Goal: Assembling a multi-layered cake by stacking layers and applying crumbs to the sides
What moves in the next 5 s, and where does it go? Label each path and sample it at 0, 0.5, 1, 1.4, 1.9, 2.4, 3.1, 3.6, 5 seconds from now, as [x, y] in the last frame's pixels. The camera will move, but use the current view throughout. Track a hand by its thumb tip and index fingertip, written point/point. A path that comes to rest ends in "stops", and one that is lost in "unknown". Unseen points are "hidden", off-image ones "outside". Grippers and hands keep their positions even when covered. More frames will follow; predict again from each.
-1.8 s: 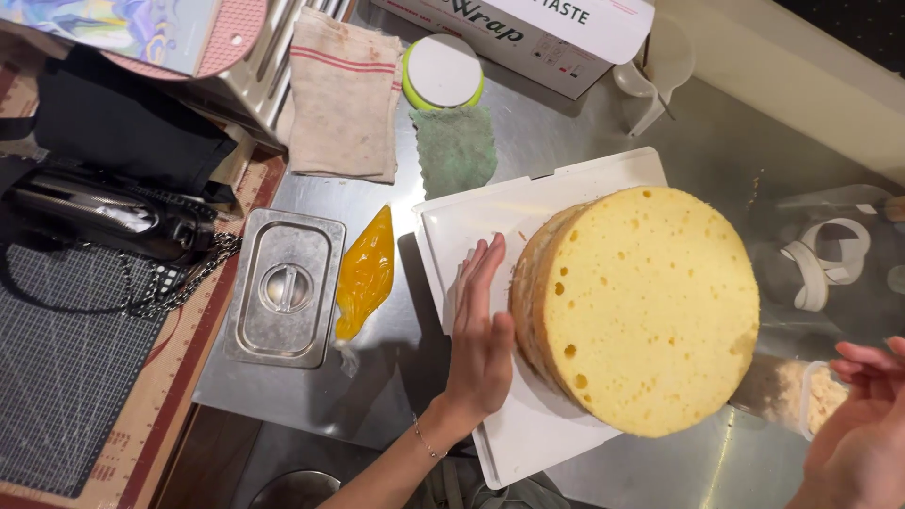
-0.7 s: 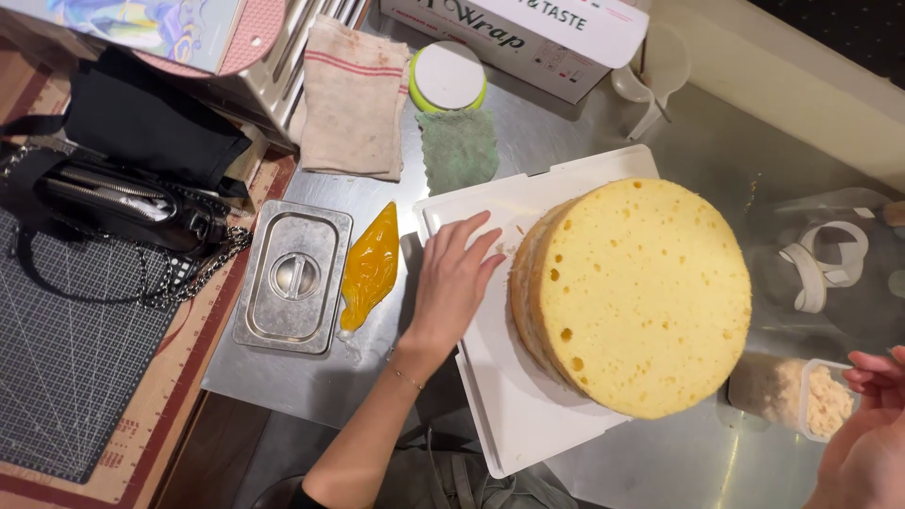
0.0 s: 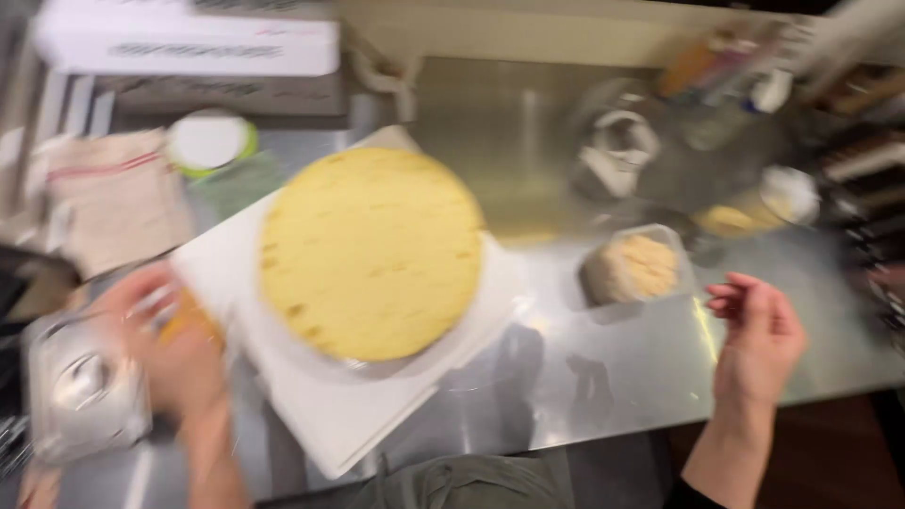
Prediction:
white square plastic cake board: [353, 300] [353, 300] [353, 300] [353, 300] [353, 300] [353, 300] [353, 300] [364, 285] [377, 289]
clump of pale cake crumbs: hidden hidden hidden hidden [663, 245] [686, 231] [319, 127] [261, 254] [271, 247]
left hand: [181, 293]/[155, 277] [632, 261]/[642, 255] [553, 376]/[557, 346] [301, 391]/[282, 367] [308, 376]/[291, 354] [227, 352]/[207, 339] [261, 341]/[257, 317] [227, 287]/[232, 254] [244, 316]/[268, 256]
right hand: [760, 285]/[733, 282] [679, 267]/[680, 258] [658, 251]/[654, 246] [671, 256]/[660, 232] [656, 242]/[657, 240] [696, 232]/[697, 224] [324, 114]/[314, 118] [254, 245]/[266, 255] [288, 241]/[297, 241]

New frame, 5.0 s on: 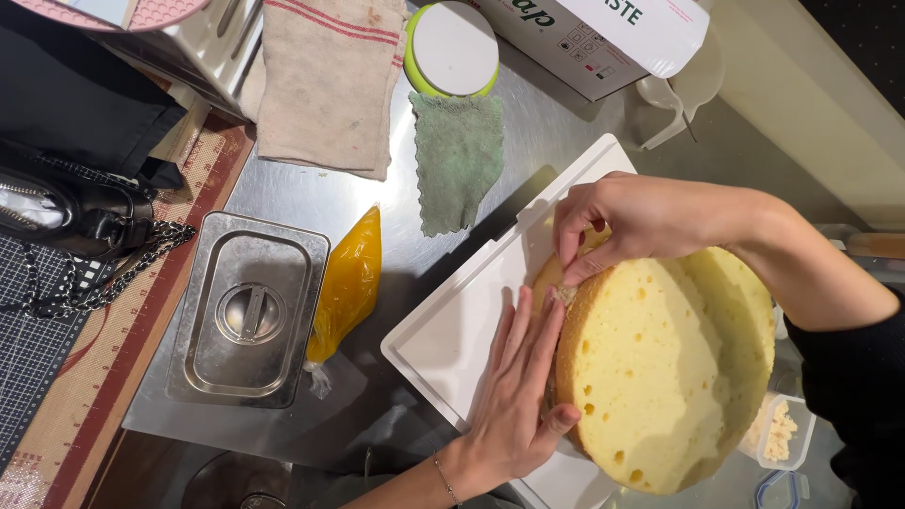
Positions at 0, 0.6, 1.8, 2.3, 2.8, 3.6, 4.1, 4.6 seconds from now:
round layered yellow sponge cake: [662, 361] [658, 366] [660, 348] [679, 345] [679, 345] [679, 345] [683, 341] [676, 338]
white square plastic cake board: [587, 353] [591, 356] [596, 354] [629, 365] [629, 365] [629, 365] [632, 354] [620, 349]
clump of pale cake crumbs: hidden hidden hidden hidden hidden [792, 423] [807, 426] [844, 425]
left hand: [573, 418]/[557, 304] [566, 395]/[547, 275] [502, 319]/[519, 205] [495, 408]/[447, 281] [592, 449]/[542, 325] [543, 430]/[492, 310] [556, 429]/[506, 325] [547, 429]/[518, 352]
right hand: [570, 285]/[567, 281] [557, 251]/[564, 281] [731, 420]/[713, 404] [629, 293]/[635, 281] [760, 396]/[766, 388] [780, 423]/[793, 413] [800, 421]/[814, 425] [849, 434]/[849, 425]

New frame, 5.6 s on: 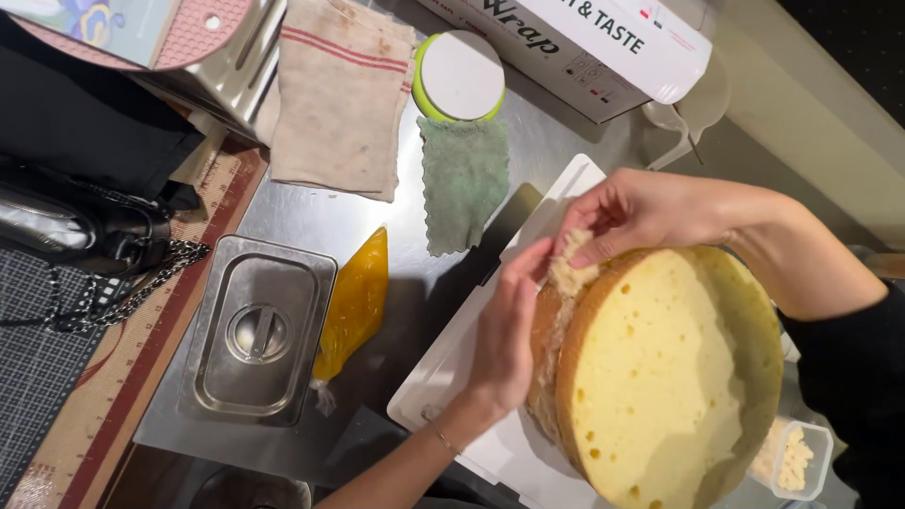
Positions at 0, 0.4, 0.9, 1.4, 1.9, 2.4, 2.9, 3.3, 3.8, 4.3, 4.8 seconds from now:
round layered yellow sponge cake: [665, 379] [672, 377] [669, 377] [666, 376] [661, 377] [656, 374] [658, 371] [663, 371] [660, 368] [667, 369] [653, 364]
white square plastic cake board: [594, 375] [598, 373] [602, 376] [604, 369] [606, 358] [609, 359] [610, 358] [611, 360] [608, 359] [608, 362] [575, 370]
clump of pale cake crumbs: [571, 263] [590, 264] [580, 290] [568, 289] hidden hidden hidden hidden hidden hidden hidden
left hand: [528, 285]/[545, 245] [558, 341]/[583, 287] [563, 385]/[573, 298] [555, 395]/[573, 302] [576, 433]/[559, 309] [571, 414]/[554, 284] [580, 436]/[554, 294] [556, 447]/[555, 305] [552, 450]/[556, 309] [569, 428]/[546, 281] [550, 400]/[524, 264]
right hand: [577, 269]/[566, 271] [593, 280]/[578, 278] [587, 277]/[587, 278] [567, 255]/[580, 289] [561, 284]/[563, 292] [747, 267]/[699, 271] [771, 308]/[719, 302] [788, 318]/[733, 308] [798, 312]/[744, 310] [860, 351]/[798, 341] outside/[901, 468]

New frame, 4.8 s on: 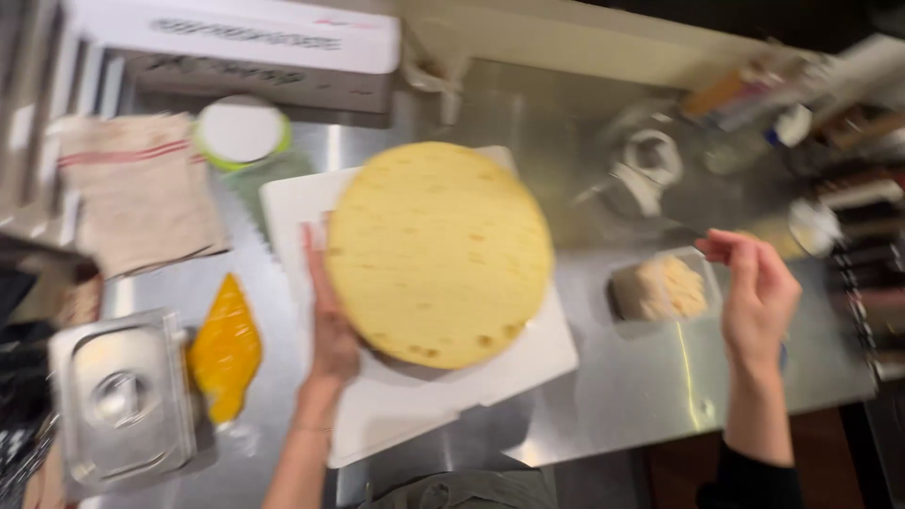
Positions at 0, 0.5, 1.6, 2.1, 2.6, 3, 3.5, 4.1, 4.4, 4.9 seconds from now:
round layered yellow sponge cake: [438, 254] [435, 244] [435, 244] [435, 244] [435, 244] [435, 244] [435, 244] [424, 242] stops
white square plastic cake board: [420, 300] [429, 286] [429, 286] [429, 286] [429, 286] [429, 286] [429, 286] [428, 270] [428, 276] [424, 278]
clump of pale cake crumbs: hidden hidden [700, 269] [713, 259] [754, 194] [444, 109] [307, 199] [300, 209] [303, 217] [299, 210]
left hand: [337, 315]/[306, 232] [245, 301]/[247, 243] [372, 396]/[317, 327] [374, 402]/[325, 328] [373, 405]/[326, 332] [251, 280]/[248, 239] [240, 235]/[273, 199] [267, 278]/[294, 226] [268, 279]/[297, 227] [285, 269]/[302, 213]
right hand: [735, 241]/[707, 238] [651, 283]/[649, 263] [696, 268]/[695, 263] [707, 262]/[709, 255] [769, 204]/[765, 184] [470, 105]/[451, 91] [304, 201]/[312, 212] [308, 204]/[335, 226] [323, 220]/[335, 225] [309, 190]/[339, 208]

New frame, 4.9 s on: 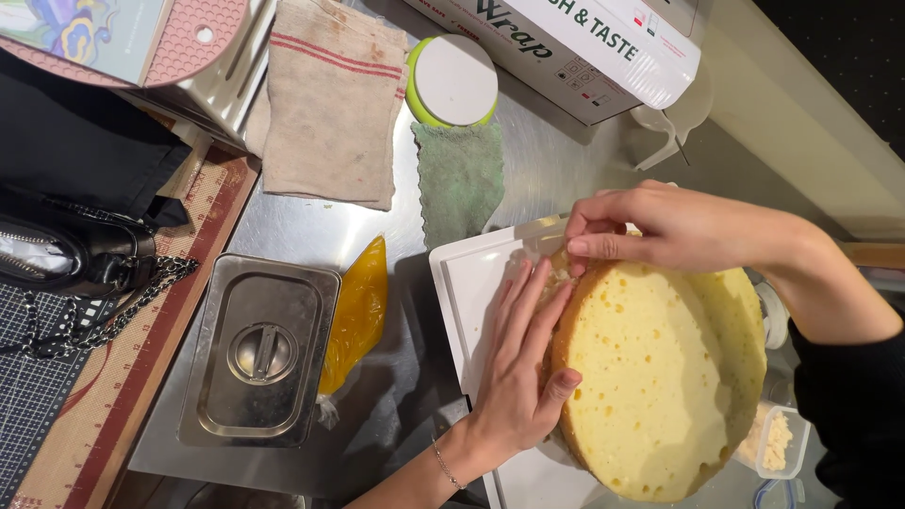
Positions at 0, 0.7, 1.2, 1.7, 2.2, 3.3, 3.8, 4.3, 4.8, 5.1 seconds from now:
round layered yellow sponge cake: [656, 365] [660, 367] [662, 368] [665, 369] [659, 365] [646, 369] [654, 376] [646, 354] [538, 267] [586, 295]
white square plastic cake board: [597, 361] [598, 362] [600, 363] [599, 363] [595, 361] [586, 352] [592, 356] [579, 352] [515, 310] [563, 336]
left hand: [572, 373]/[568, 280] [591, 363]/[579, 249] [567, 342]/[560, 231] [594, 352]/[584, 240] [531, 330]/[531, 249] [552, 290]/[560, 268] [544, 358]/[534, 265] [536, 332]/[532, 271] [418, 308]/[474, 238] [534, 381]/[523, 299]
right hand: [573, 248]/[581, 273] [700, 249]/[659, 250] [692, 267]/[672, 250] [681, 251]/[674, 236] [580, 219]/[569, 224] [574, 216]/[547, 233] [589, 244]/[556, 240] [772, 315]/[717, 281] [827, 478]/[815, 465] [761, 404]/[763, 395]

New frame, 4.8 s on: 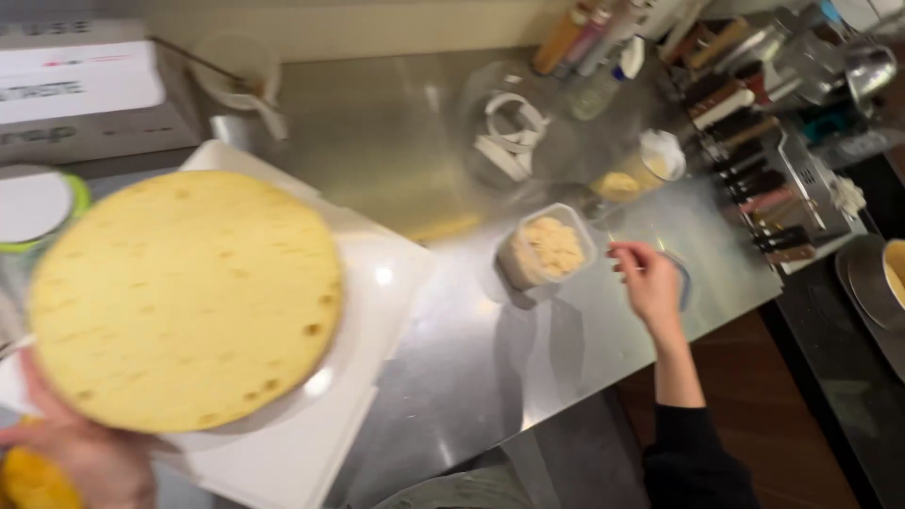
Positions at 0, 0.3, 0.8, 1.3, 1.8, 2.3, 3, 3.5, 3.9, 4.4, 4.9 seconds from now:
round layered yellow sponge cake: [187, 300] [182, 298] [200, 295] [198, 304] [198, 304] [198, 304] [200, 317] [195, 312] [173, 322] [178, 321] [157, 328]
white square plastic cake board: [219, 344] [222, 339] [263, 329] [239, 336] [239, 336] [239, 336] [250, 327] [242, 328] [229, 334] [231, 335] [218, 334]
clump of pale cake crumbs: hidden hidden hidden [577, 226] [587, 183] [78, 187] [93, 336] [36, 324] [9, 342] hidden hidden
left hand: [10, 431]/[35, 335] [86, 417]/[91, 351] [120, 458]/[65, 373] [85, 465]/[27, 409] [100, 471]/[64, 417] outside outside/[33, 346] outside/[36, 341] outside/[18, 353] outside/[51, 346] outside/[24, 351]
right hand: [617, 250]/[606, 247] [547, 235]/[546, 226] [547, 241]/[544, 225] [567, 229]/[568, 215] [589, 188]/[583, 181] [87, 192]/[85, 191] [85, 349]/[108, 343] [73, 310]/[92, 312] [16, 333]/[84, 320] outside/[77, 324] outside/[56, 338]

